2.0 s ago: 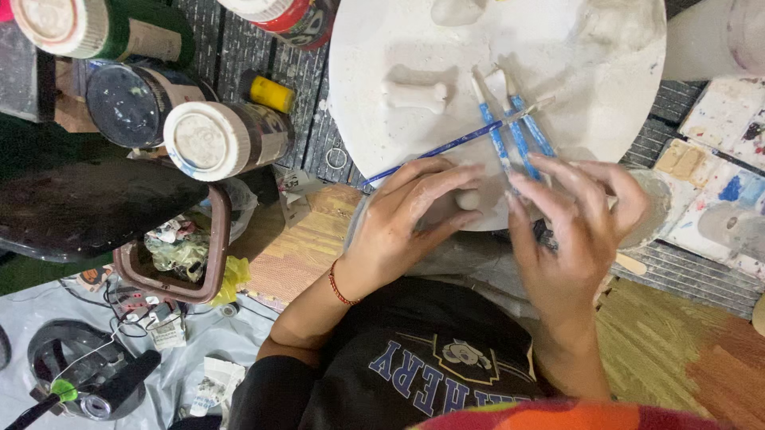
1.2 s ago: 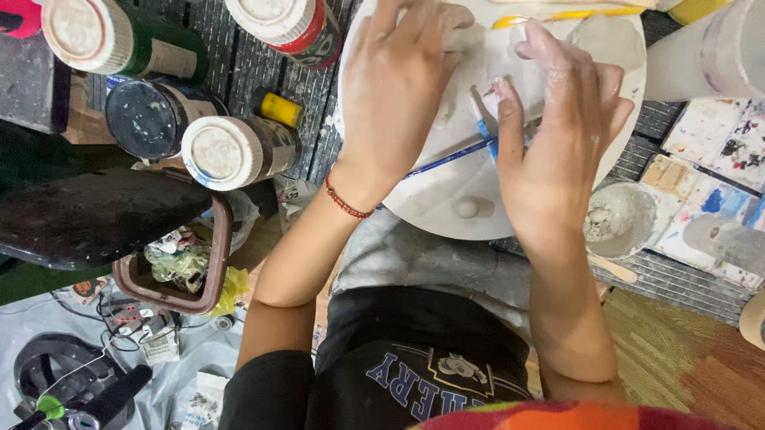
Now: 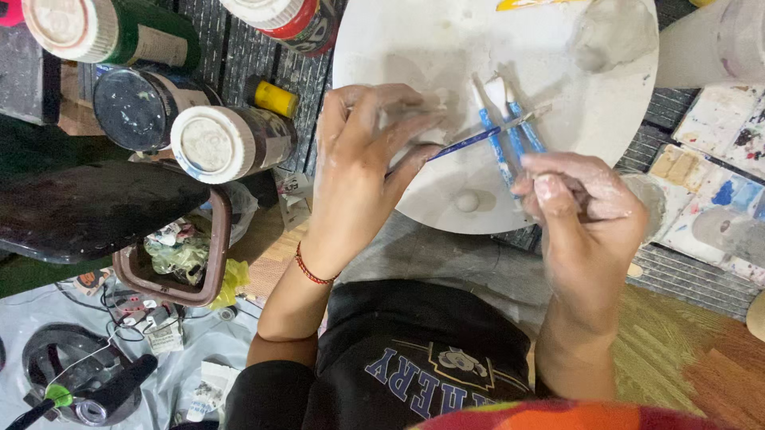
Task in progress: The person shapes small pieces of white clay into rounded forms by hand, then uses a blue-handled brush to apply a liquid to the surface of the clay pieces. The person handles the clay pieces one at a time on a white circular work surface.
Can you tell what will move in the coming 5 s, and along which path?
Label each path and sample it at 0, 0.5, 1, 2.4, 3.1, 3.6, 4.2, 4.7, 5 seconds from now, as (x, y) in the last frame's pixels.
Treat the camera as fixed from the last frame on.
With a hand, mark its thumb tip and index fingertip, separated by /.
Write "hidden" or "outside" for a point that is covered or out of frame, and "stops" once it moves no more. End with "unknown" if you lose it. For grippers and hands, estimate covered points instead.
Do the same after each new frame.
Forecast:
small rough lump of white clay: (467, 132) (435, 130) stops
tiny white clay bit: hidden (509, 208) hidden hidden hidden (487, 245) (545, 246) hidden hidden
left hand: (433, 154)/(437, 112) (480, 210)/(494, 166) (437, 203)/(512, 169) (433, 129)/(546, 88) (433, 139)/(544, 101) (433, 165)/(537, 120) (533, 266)/(546, 248) (522, 269)/(534, 249) (514, 274)/(527, 247)
right hand: (538, 175)/(531, 164) (500, 207)/(520, 186) (475, 259)/(517, 236) (453, 360)/(452, 250) (487, 310)/(497, 232) (488, 251)/(500, 250) (538, 251)/(556, 252) (537, 263)/(549, 246) (532, 275)/(543, 257)

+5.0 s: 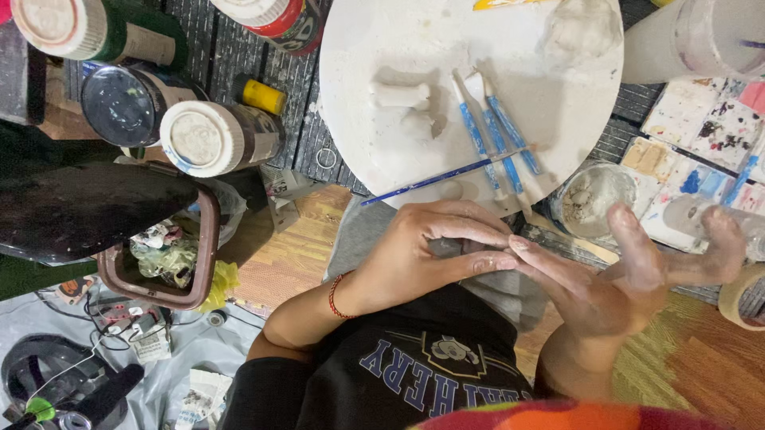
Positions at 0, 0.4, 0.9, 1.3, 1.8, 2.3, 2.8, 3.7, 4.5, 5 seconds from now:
round white clay ball: (451, 191) (451, 191) (453, 203) (455, 212) (457, 224) (473, 236) (476, 244) hidden hidden (448, 192)
tiny white clay bit: hidden hidden (548, 251) (541, 246) (520, 241) (499, 236) (496, 244) (515, 222) (513, 226) (507, 246)
left hand: (498, 266)/(510, 241) (492, 262)/(502, 244) (462, 244)/(456, 192) (450, 211)/(462, 177) (463, 247)/(468, 217) (479, 259)/(483, 221) (480, 259)/(483, 223) (467, 232)/(482, 204) (483, 253)/(483, 209) (491, 282)/(503, 254)
right hand: (517, 270)/(527, 252) (511, 270)/(523, 258) (543, 252)/(564, 245) (532, 245)/(544, 240) (505, 243)/(526, 231) (499, 238)/(510, 231) (493, 247)/(505, 237) (515, 227)/(525, 222) (517, 228)/(536, 222) (483, 274)/(505, 269)

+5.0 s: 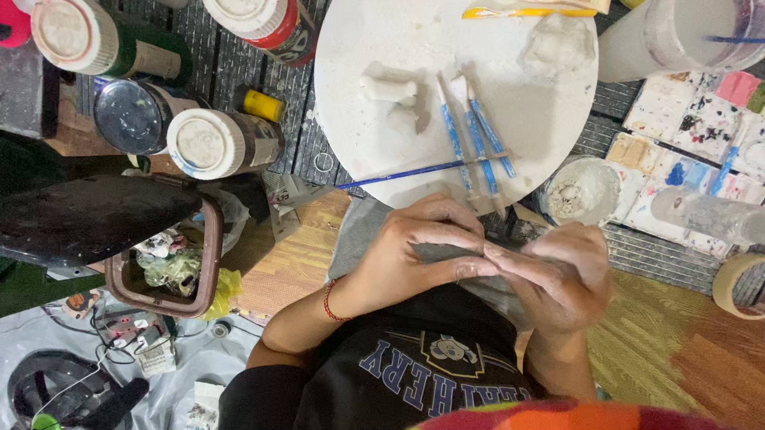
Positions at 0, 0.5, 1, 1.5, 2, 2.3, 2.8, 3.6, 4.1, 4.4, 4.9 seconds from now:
round white clay ball: (439, 191) (439, 191) (439, 191) (439, 191) (439, 191) (439, 191) (439, 191) (454, 216) (464, 232) (472, 241) (477, 250)
tiny white clay bit: (496, 241) (490, 261) hidden hidden hidden hidden hidden hidden hidden (491, 246) (495, 257)
left hand: (482, 275)/(492, 247) (480, 273)/(490, 255) (476, 269)/(487, 258) (481, 274)/(489, 252) (483, 288)/(491, 259) (480, 279)/(488, 257) (479, 274)/(489, 254) (439, 214)/(441, 177) (451, 258)/(463, 221) (462, 262)/(473, 226) (473, 270)/(479, 235)
right hand: (476, 268)/(495, 261) (480, 275)/(502, 257) (475, 275)/(498, 256) (471, 275)/(497, 255) (481, 271)/(504, 266) (473, 275)/(502, 256) (469, 276)/(500, 261) (499, 243)/(516, 234) (498, 240)/(507, 232) (484, 247)/(503, 244) (487, 259)/(504, 252)

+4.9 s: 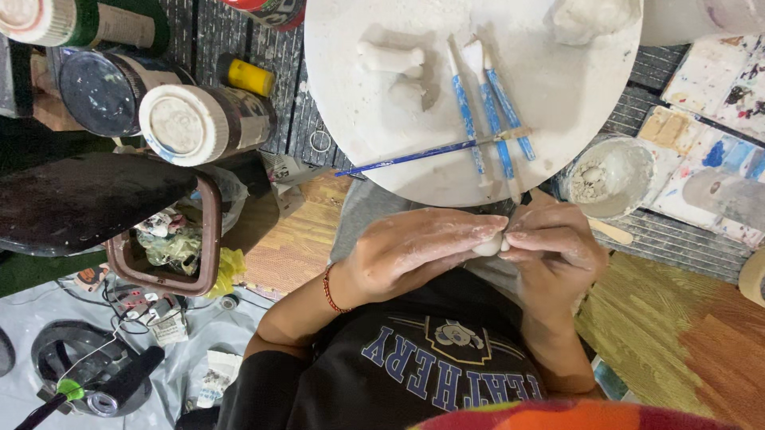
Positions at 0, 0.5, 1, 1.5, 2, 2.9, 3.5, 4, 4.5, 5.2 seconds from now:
round white clay ball: (488, 245) (496, 257) (495, 256) (479, 227) (468, 203) (450, 189) stops
small rough lump of white clay: (406, 93) (406, 93) (406, 93) (406, 93) (406, 93) (406, 93) (433, 128) (451, 153) (462, 156) (420, 118)
tiny white clay bit: (506, 245) (511, 257) (511, 256) (495, 224) (487, 204) hidden hidden hidden hidden hidden
left hand: (481, 263)/(490, 227) (478, 274)/(494, 244) (478, 276)/(491, 245) (471, 249)/(473, 218) (439, 229)/(444, 191) (421, 182)/(427, 149) (413, 126)/(402, 75) (451, 179)/(454, 128) (460, 180)/(466, 128) (416, 138)/(417, 95)
right hand: (496, 246)/(517, 239) (499, 267)/(517, 251) (516, 279)/(517, 246) (477, 253)/(507, 200) (463, 222)/(483, 183) (450, 209)/(464, 170) (459, 184)/(478, 152) (466, 150)/(483, 139) (479, 142)/(487, 149) (519, 159)/(502, 152)

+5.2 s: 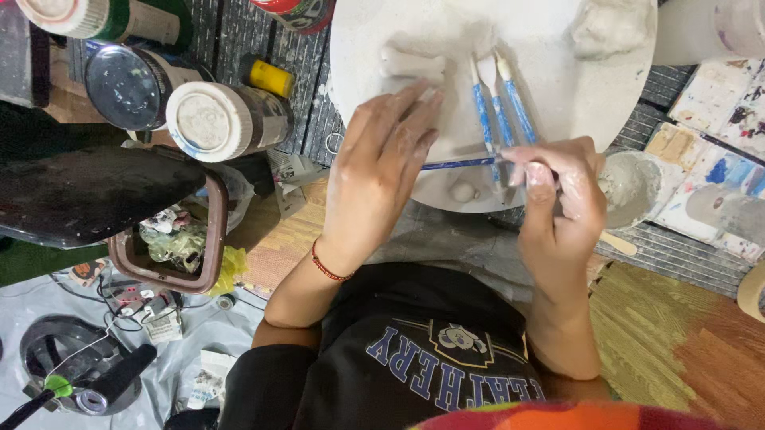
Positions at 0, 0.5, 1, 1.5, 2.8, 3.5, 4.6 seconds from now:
round white clay ball: (461, 191) (460, 205) (460, 219) (467, 231) (472, 240) (482, 244) (482, 239)
small rough lump of white clay: (444, 123) (416, 95) stops
tiny white clay bit: hidden hidden (475, 224) (482, 239) (487, 249) stops
tiny white clay bit: hidden hidden hidden (509, 245) hidden (530, 249) hidden
left hand: (429, 140)/(433, 98) (456, 219)/(460, 181) (462, 245)/(473, 207) (470, 263)/(485, 218) (472, 276)/(489, 227) (470, 272)/(503, 235) (470, 263)/(500, 232)
right hand: (530, 162)/(514, 155) (490, 214)/(502, 192) (475, 239)/(508, 228) (492, 241)/(523, 236) (545, 260)/(543, 237) (527, 244)/(544, 238) (507, 261)/(539, 253)

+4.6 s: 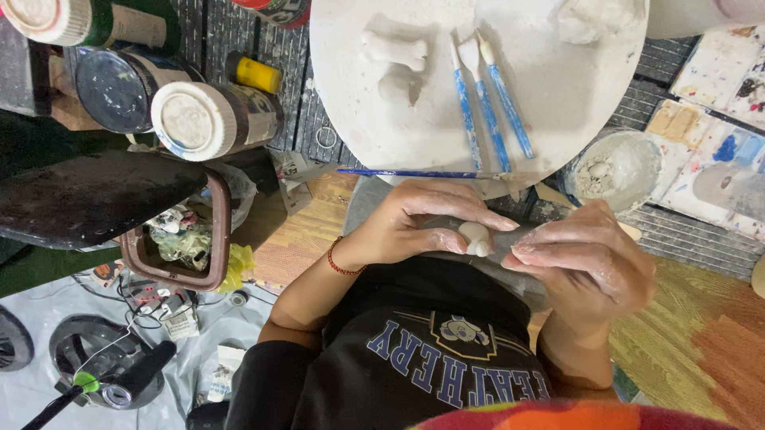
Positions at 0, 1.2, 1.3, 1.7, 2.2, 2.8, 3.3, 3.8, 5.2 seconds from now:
round white clay ball: (473, 235) (464, 230) (462, 230) (429, 159) (425, 150) stops
tiny white clay bit: hidden (520, 245) (523, 249) (502, 197) (495, 196) hidden hidden (482, 214) hidden
left hand: (461, 260)/(493, 228) (451, 254)/(488, 220) (453, 255)/(492, 217) (441, 178)/(434, 141) (411, 133)/(403, 98) (404, 108)/(406, 88) (403, 100)/(400, 79) (450, 191)/(459, 177) (501, 253)/(520, 232)
right hand: (501, 258)/(533, 249) (505, 246)/(535, 231) (510, 246)/(537, 236) (491, 202)/(521, 191) (482, 201)/(508, 187) (477, 199)/(498, 185) (474, 196)/(495, 181) (459, 221)/(488, 201) (505, 249)/(519, 238)

